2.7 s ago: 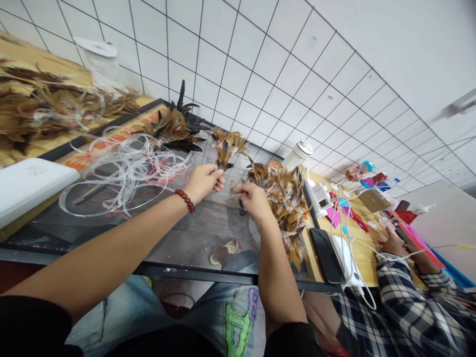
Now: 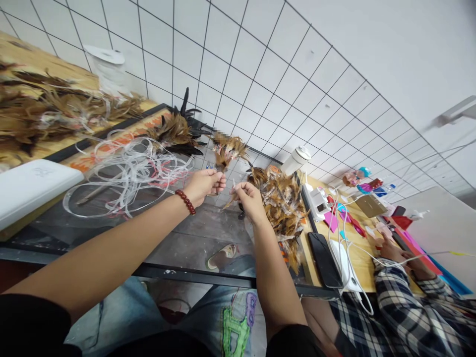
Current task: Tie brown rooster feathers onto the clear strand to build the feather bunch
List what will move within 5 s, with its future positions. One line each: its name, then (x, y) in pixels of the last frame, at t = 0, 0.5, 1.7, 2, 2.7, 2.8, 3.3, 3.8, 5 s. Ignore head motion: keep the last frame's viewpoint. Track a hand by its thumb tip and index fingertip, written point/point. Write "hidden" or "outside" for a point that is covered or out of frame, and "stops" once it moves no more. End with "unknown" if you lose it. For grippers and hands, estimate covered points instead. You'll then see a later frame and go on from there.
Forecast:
small brown feather bunch: (222, 162) (241, 184) (225, 161) (226, 163) (224, 164) (223, 165) (228, 173) (232, 175) (244, 182)
left hand: (225, 174)/(225, 178) (227, 189)/(228, 196) (228, 176)/(226, 181) (231, 178)/(226, 183) (229, 178)/(226, 183) (229, 179)/(225, 183) (234, 186)/(227, 189) (234, 190)/(230, 192) (242, 197)/(237, 200)

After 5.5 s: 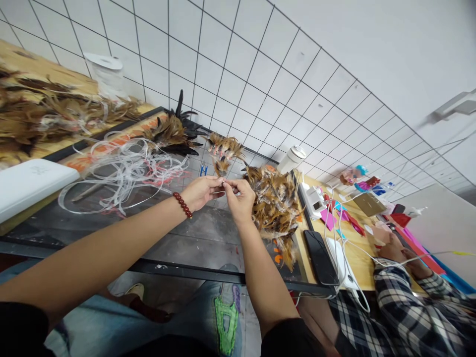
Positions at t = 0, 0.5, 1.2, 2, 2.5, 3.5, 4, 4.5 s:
small brown feather bunch: (221, 169) (231, 174) (236, 184) (235, 183) (239, 183) (238, 182) (230, 171) (187, 140)
left hand: (225, 181)/(224, 181) (228, 184)/(227, 188) (234, 193)/(230, 197) (231, 190)/(226, 191) (236, 195)/(234, 198) (233, 195)/(230, 198) (227, 182)/(227, 183) (194, 147)/(195, 152)
right hand: (227, 183)/(225, 183) (232, 181)/(229, 186) (228, 184)/(230, 185) (228, 185)/(225, 190) (231, 185)/(237, 195) (230, 182)/(232, 190) (222, 188)/(234, 173) (220, 192)/(218, 192)

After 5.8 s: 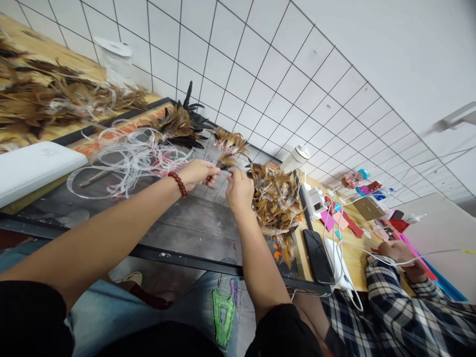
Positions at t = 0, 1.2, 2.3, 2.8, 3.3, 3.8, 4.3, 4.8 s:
small brown feather bunch: (226, 162) (225, 166) (213, 150) (228, 165) (228, 163) (235, 168) (226, 155) (234, 170)
single dark feather: hidden hidden (237, 204) (236, 178) (245, 175) hidden hidden hidden
left hand: (224, 173)/(217, 175) (223, 179)/(219, 178) (216, 163)/(216, 165) (230, 177)/(226, 179) (226, 173)/(221, 176) (235, 178)/(231, 181) (225, 167)/(222, 172) (234, 180)/(226, 183)
right hand: (228, 178)/(226, 175) (224, 180)/(224, 180) (246, 201)/(244, 202) (234, 179)/(239, 184) (241, 179)/(248, 184) (233, 178)/(235, 180) (235, 180)/(235, 183) (232, 185)/(232, 190)

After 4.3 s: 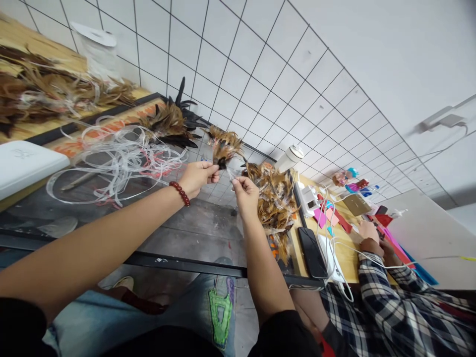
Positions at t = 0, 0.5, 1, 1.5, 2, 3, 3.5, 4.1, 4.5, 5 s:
small brown feather bunch: (222, 155) (230, 170) (227, 161) (232, 171) (244, 167) (163, 242) (175, 296) (178, 313) (247, 204) (228, 173)
left hand: (221, 167)/(218, 173) (230, 180)/(223, 183) (225, 176)/(221, 180) (229, 185)/(227, 183) (223, 172)/(220, 173) (185, 160)/(188, 159) (158, 156)/(163, 153) (176, 148)/(180, 146) (176, 147)/(180, 142) (224, 183)/(220, 188)
right hand: (232, 180)/(231, 183) (229, 185)/(229, 190) (240, 177)/(239, 177) (232, 181)/(228, 187) (239, 174)/(237, 180) (193, 236)/(193, 231) (200, 276)/(204, 271) (202, 302)/(206, 298) (259, 214)/(251, 211) (224, 176)/(224, 184)

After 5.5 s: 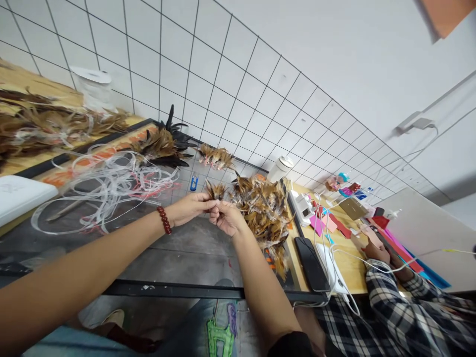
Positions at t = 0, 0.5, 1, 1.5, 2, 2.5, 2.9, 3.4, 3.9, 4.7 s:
small brown feather bunch: (216, 192) (205, 193) (200, 190) (199, 189) (199, 189) (211, 187) (196, 179) (198, 176) (202, 183) (213, 191)
single light brown feather: hidden hidden hidden hidden hidden hidden hidden hidden (213, 201) (206, 218)
left hand: (220, 203)/(218, 207) (216, 200)/(214, 204) (212, 195)/(208, 195) (210, 193)/(207, 194) (211, 193)/(206, 194) (218, 201)/(215, 206) (206, 189)/(203, 193) (203, 188)/(203, 192) (209, 192)/(206, 195) (216, 202)/(212, 205)

